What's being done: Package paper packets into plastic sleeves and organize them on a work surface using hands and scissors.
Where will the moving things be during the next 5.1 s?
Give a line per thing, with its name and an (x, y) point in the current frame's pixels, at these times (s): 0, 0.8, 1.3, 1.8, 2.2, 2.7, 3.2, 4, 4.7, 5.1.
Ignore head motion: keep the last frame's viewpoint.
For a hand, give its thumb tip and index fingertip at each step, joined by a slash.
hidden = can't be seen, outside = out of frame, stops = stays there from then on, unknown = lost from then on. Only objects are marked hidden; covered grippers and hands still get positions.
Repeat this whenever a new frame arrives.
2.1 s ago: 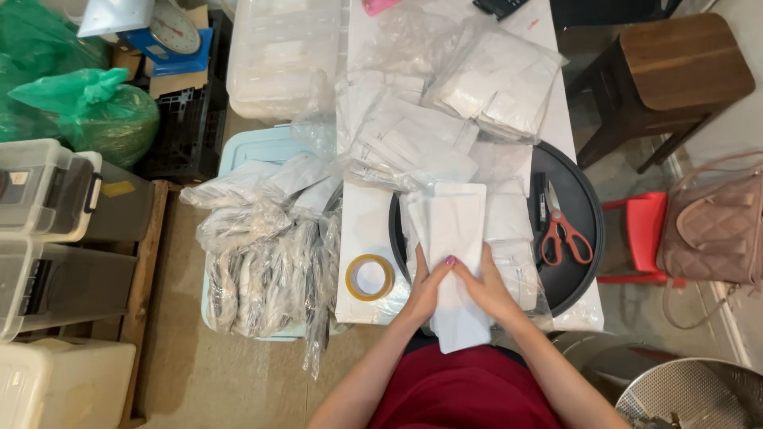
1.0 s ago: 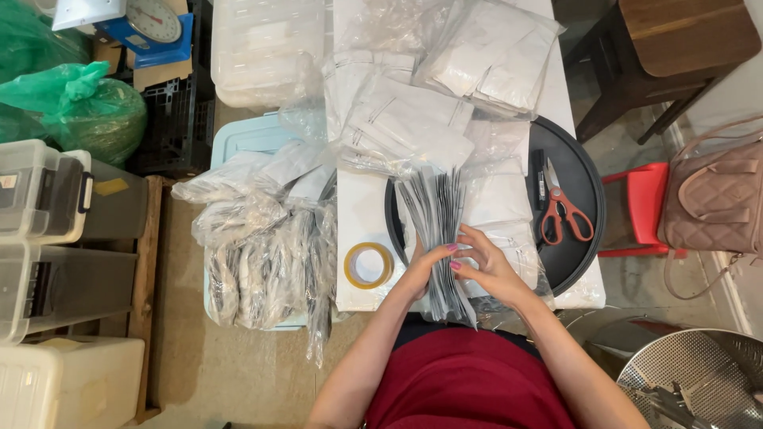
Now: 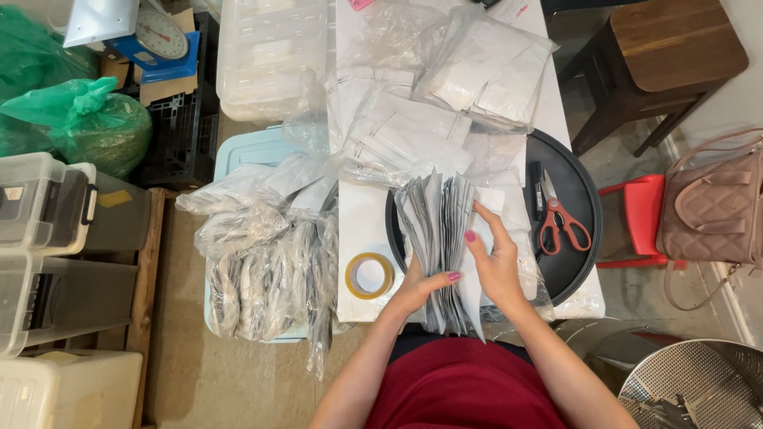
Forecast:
stack of white paper packets: (442, 250) (444, 250) (444, 250) (442, 251) (440, 251) (441, 248) (443, 246) (447, 248) (451, 251) (459, 252)
right hand: (470, 229)/(474, 203) (474, 235)/(478, 206) (470, 239)/(471, 213) (473, 239)/(470, 212) (476, 241)/(471, 213) (476, 239)/(477, 212) (473, 237)/(456, 217) (449, 241)/(465, 208) (470, 243)/(472, 222) (452, 248)/(492, 220)

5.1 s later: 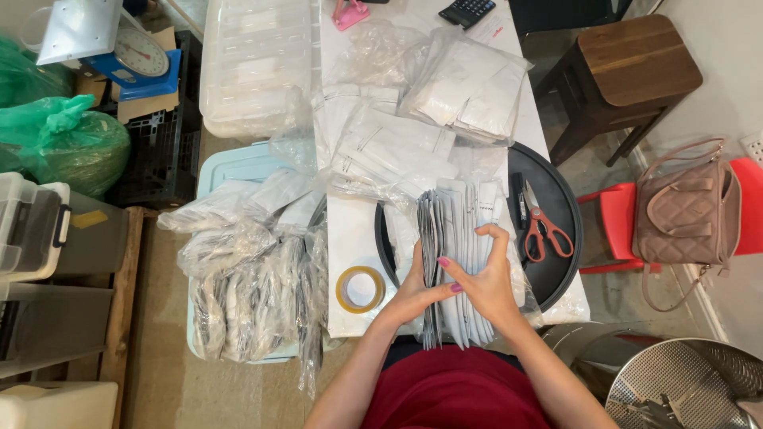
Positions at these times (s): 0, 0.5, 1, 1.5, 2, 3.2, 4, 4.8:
stack of white paper packets: (451, 262) (438, 280) (424, 267) (417, 272) (395, 281) (319, 172) (371, 263) (319, 222)
stack of white paper packets: hidden (484, 272) (549, 221) (538, 220) stops
clear plastic bag of packets: (391, 155) (391, 155) (391, 155) (391, 155) (398, 162) (378, 148) (369, 151) (371, 151)
left hand: (451, 286)/(427, 233) (461, 282)/(442, 259) (439, 267)/(453, 254) (421, 262)/(440, 256) (394, 265)/(418, 262) (318, 153)/(313, 155) (382, 266)/(391, 239) (320, 212)/(335, 204)
right hand: (444, 258)/(481, 230) (476, 264)/(505, 233) (547, 217)/(560, 194) (548, 204)/(580, 181) (445, 191)/(450, 186) (412, 173)/(404, 154) (425, 276)/(425, 248) (376, 200)/(367, 163)

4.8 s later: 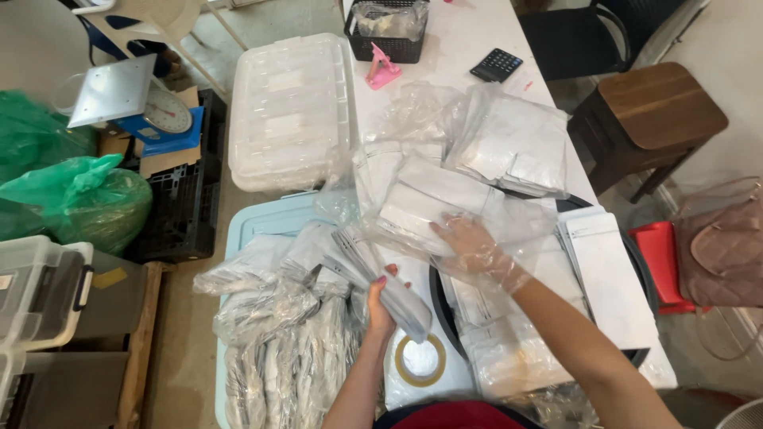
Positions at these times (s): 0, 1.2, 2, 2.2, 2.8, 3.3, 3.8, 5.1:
stack of white paper packets: (379, 284) (350, 231) (364, 281) (414, 297) (435, 317) (441, 324) (434, 323) (419, 325)
clear plastic bag of packets: (444, 212) (461, 216) (445, 213) stops
stack of white paper packets: hidden (502, 246) (674, 328) (640, 313) hidden hidden hidden hidden
left hand: (382, 274)/(393, 263) (352, 221)/(355, 226) (364, 282)/(381, 272) (420, 313)/(440, 287) (440, 313)/(434, 310) (450, 323)/(446, 321) (449, 325)/(433, 312) (404, 333)/(411, 326)
right hand: (439, 259)/(429, 221) (490, 257)/(489, 259) (667, 320)/(692, 333) (644, 324)/(629, 304) (425, 360)/(450, 278) (437, 340)/(461, 287) (450, 351)/(460, 300) (464, 334)/(458, 306)

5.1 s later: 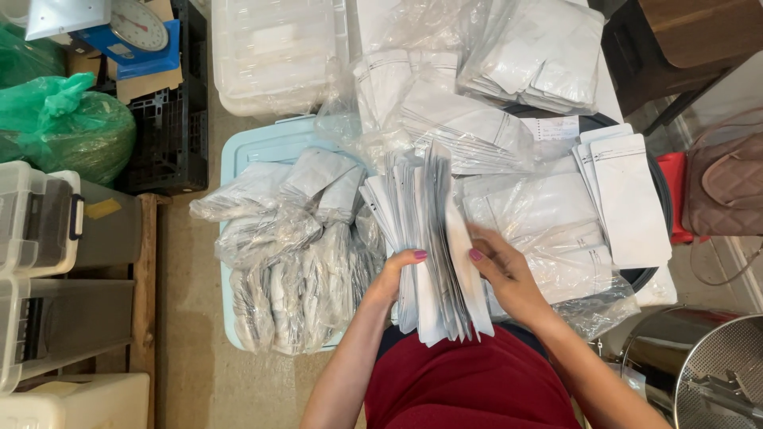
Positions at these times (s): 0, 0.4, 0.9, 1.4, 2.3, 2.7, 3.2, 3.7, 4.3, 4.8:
left hand: (411, 257)/(416, 251) (403, 254)/(416, 254) (411, 273)/(413, 258) (423, 265)/(409, 253) (419, 262)/(422, 256) (423, 263)/(429, 256) (426, 265)/(431, 245) (428, 263)/(407, 246) (422, 276)/(416, 248) (414, 278)/(409, 251)
right hand: (476, 254)/(470, 227) (480, 260)/(473, 236) (473, 251)/(460, 240) (470, 252)/(466, 235) (473, 253)/(465, 221) (453, 257)/(461, 219) (458, 250)/(461, 218) (469, 248)/(461, 216) (448, 240)/(449, 232) (458, 235)/(453, 232)

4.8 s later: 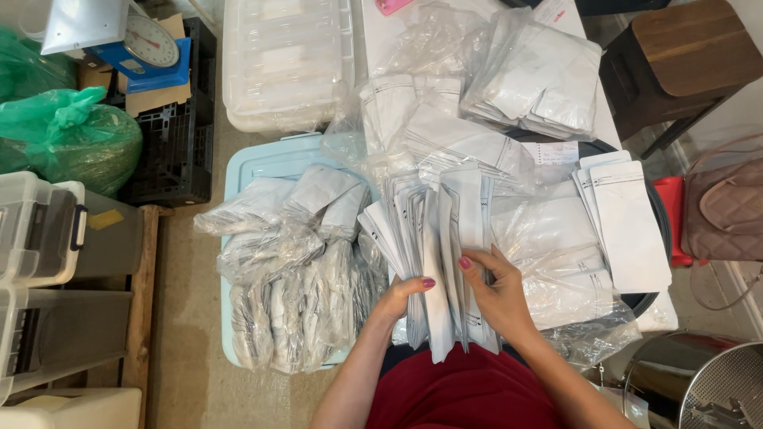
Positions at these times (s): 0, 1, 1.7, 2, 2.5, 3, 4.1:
stack of white paper packets: (434, 260) (431, 260) (429, 257) (429, 260) (429, 259) (431, 262) (403, 256)
left hand: (416, 295)/(410, 268) (432, 288)/(426, 257) (432, 284)/(425, 258) (429, 283)/(424, 258) (422, 281)/(417, 258) (427, 277)/(427, 263) (413, 262)/(428, 243)
right hand: (461, 256)/(456, 251) (468, 268)/(468, 233) (442, 279)/(439, 260) (466, 267)/(450, 242) (441, 277)/(443, 242) (467, 266)/(454, 246) (597, 241)/(597, 226)

